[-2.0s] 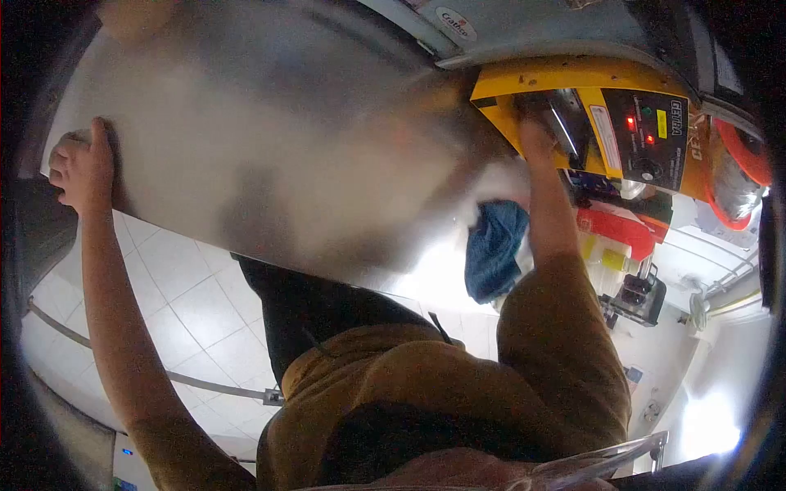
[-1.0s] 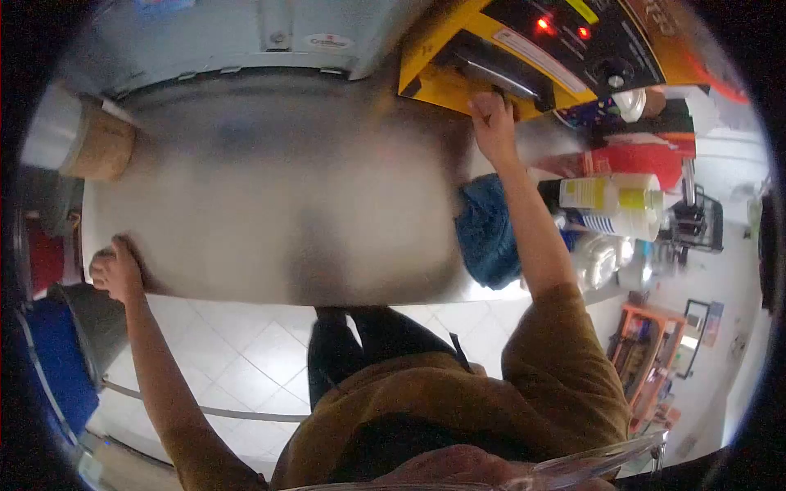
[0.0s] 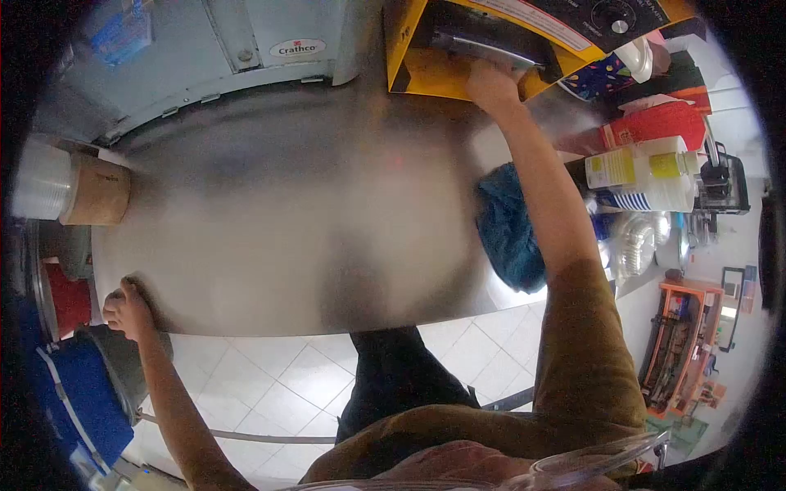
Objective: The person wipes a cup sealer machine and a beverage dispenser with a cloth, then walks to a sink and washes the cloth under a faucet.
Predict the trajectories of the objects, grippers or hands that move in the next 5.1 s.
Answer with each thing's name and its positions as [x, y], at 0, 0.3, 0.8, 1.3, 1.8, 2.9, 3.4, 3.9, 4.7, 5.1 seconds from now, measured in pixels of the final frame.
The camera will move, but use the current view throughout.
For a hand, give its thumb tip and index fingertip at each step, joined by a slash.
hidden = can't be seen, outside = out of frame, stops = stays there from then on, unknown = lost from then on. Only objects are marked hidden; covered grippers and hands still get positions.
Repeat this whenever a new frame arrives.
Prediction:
right hand: [471, 76]/[466, 59] [474, 73]/[472, 58] [482, 78]/[485, 75] [473, 64]/[480, 52] [448, 64]/[452, 55] [443, 49]/[453, 25] [452, 44]/[466, 28] [462, 52]/[464, 32] [443, 44]/[448, 29] [441, 52]/[447, 29]

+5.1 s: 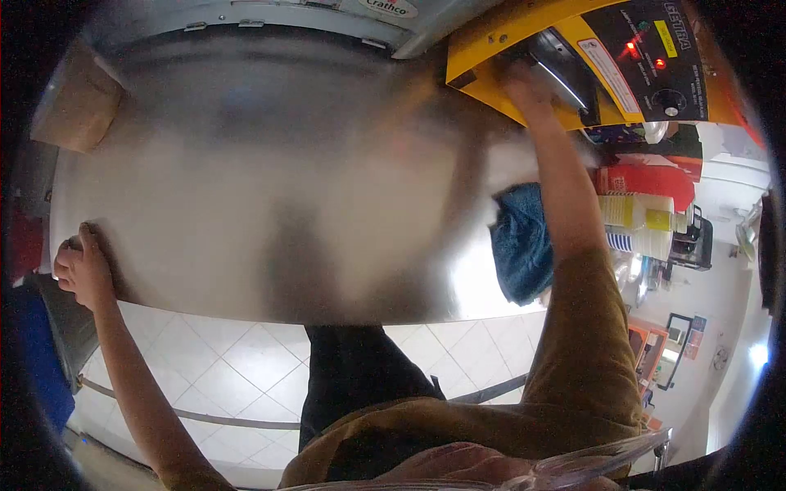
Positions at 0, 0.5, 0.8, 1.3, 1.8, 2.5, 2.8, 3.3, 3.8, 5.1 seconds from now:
blue cloth: [522, 243] [522, 243] [522, 243] [522, 243] [538, 256] [540, 268] [555, 264] [499, 193] [505, 190] [493, 180]
left hand: [84, 224]/[62, 246] [84, 225]/[63, 246] [83, 227]/[62, 246] [86, 224]/[64, 247] [84, 222]/[65, 246] [260, 394]/[246, 392] [242, 371]/[240, 373] [325, 366]/[319, 364] [321, 371]/[314, 369] [337, 399]/[337, 402]
right hand: [490, 64]/[501, 44] [484, 54]/[501, 44] [484, 61]/[499, 57] [485, 89]/[503, 79] [530, 224]/[555, 193] [561, 274]/[560, 257] [593, 189]/[597, 176] [498, 87]/[505, 76] [496, 78]/[499, 63] [478, 80]/[477, 62]

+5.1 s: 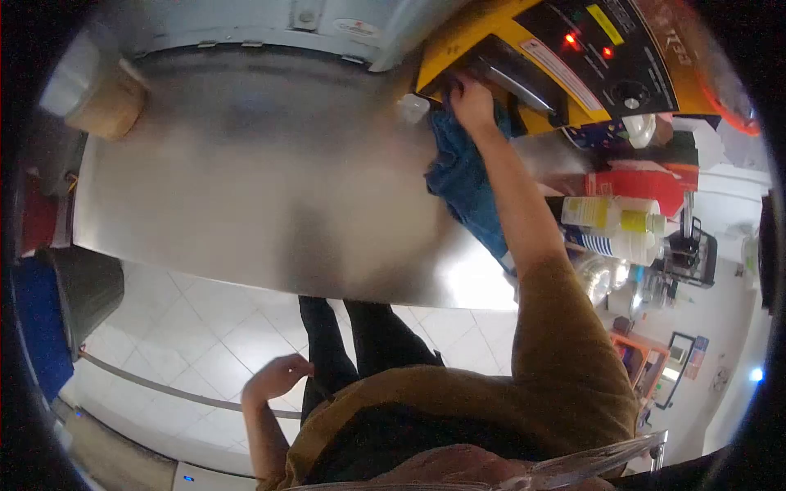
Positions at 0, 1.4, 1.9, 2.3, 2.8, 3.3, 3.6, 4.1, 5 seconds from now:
blue cloth: [464, 178] [455, 145] [456, 137] [449, 131] [461, 135] [464, 132] [452, 137] [445, 137] [440, 137]
left hand: [308, 367]/[309, 372] [204, 225]/[175, 223] [207, 222]/[176, 219] [209, 222]/[176, 218] stops
right hand: [451, 87]/[451, 70] [453, 54]/[466, 47] [452, 53]/[463, 42] [453, 50]/[466, 35] [479, 66]/[489, 60] [483, 57]/[491, 52] [479, 82]/[491, 76] [454, 56]/[457, 44] [450, 78]/[449, 59]

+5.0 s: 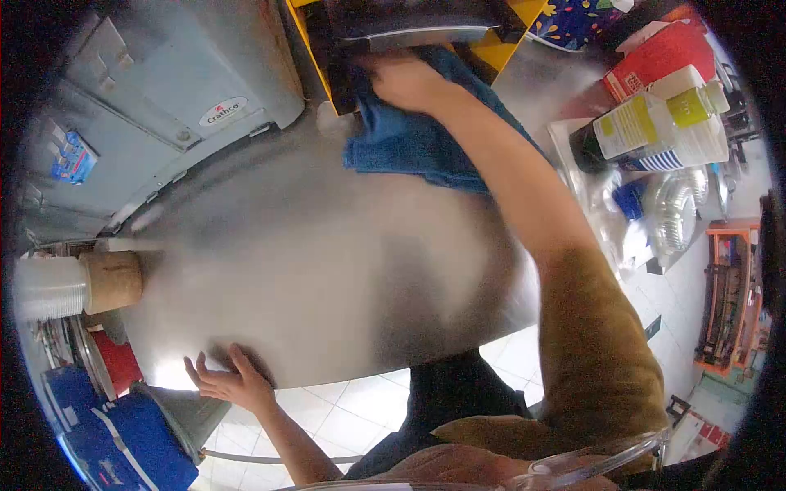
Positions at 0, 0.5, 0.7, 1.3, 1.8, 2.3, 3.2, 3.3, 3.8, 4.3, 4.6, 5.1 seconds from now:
blue cloth: [411, 137] [398, 129] [398, 132] [407, 133] [432, 130] [446, 104] [452, 133] [452, 134] [455, 125] [449, 159] [454, 219] [458, 217]
left hand: [230, 347]/[200, 354] [231, 346]/[201, 354] [231, 346]/[200, 354] [232, 347]/[200, 356] [231, 347]/[197, 357] [229, 348]/[196, 357] [229, 347]/[195, 357] [230, 348]/[196, 357] [231, 348]/[197, 357] [232, 354]/[198, 361] [231, 362]/[197, 366] [313, 433]/[292, 437]
right hand: [368, 72]/[355, 54] [347, 30]/[340, 8] [353, 53]/[341, 32] [357, 61]/[354, 47] [385, 78]/[384, 63] [395, 34]/[399, 15] [408, 104]/[395, 86] [420, 96]/[410, 80] [408, 70]/[402, 54] [403, 142]/[382, 130] [418, 273]/[395, 266] [502, 200]/[490, 146]

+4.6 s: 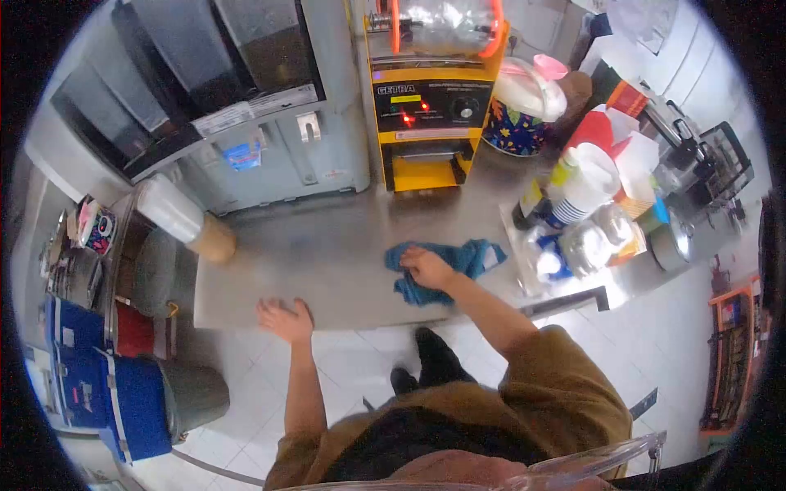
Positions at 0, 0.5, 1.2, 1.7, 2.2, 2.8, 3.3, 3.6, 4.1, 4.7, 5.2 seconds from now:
blue cloth: [445, 266] [447, 266] [447, 266] [438, 248] [414, 236] stops
left hand: [294, 302]/[270, 299] [324, 377]/[309, 373] [344, 388]/[335, 380] [347, 379]/[341, 372] [336, 334]/[332, 325] [380, 464]/[372, 468] [329, 475]/[329, 478] [286, 483]/[287, 486] [278, 484]/[284, 487] outside outside
right hand: [412, 267]/[402, 261] [444, 224]/[444, 205] [426, 211]/[427, 192] [389, 241]/[379, 236] [379, 204]/[373, 195] [338, 235]/[326, 226] [306, 276]/[302, 265] [285, 280]/[285, 270] [185, 344]/[181, 341] [194, 472]/[195, 472] outside

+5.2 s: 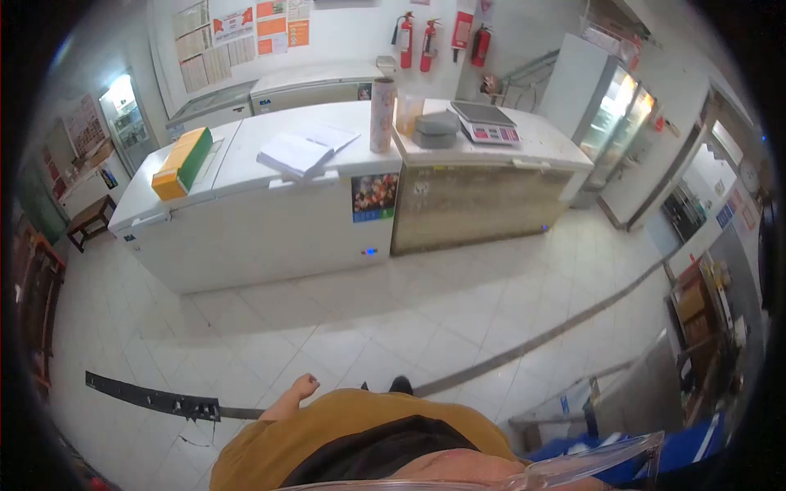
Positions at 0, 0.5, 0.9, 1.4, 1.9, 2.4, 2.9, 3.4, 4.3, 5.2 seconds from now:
left hand: [320, 384]/[315, 381] [314, 345]/[309, 351] [333, 239]/[328, 244] [386, 327]/[389, 337] [424, 359]/[429, 365] [365, 476]/[372, 474] outside unknown
right hand: [465, 429]/[466, 429] [453, 172]/[452, 173] [431, 81]/[429, 81] [376, 73]/[365, 74] [305, 257]/[291, 260] [248, 362]/[248, 356] outside unknown

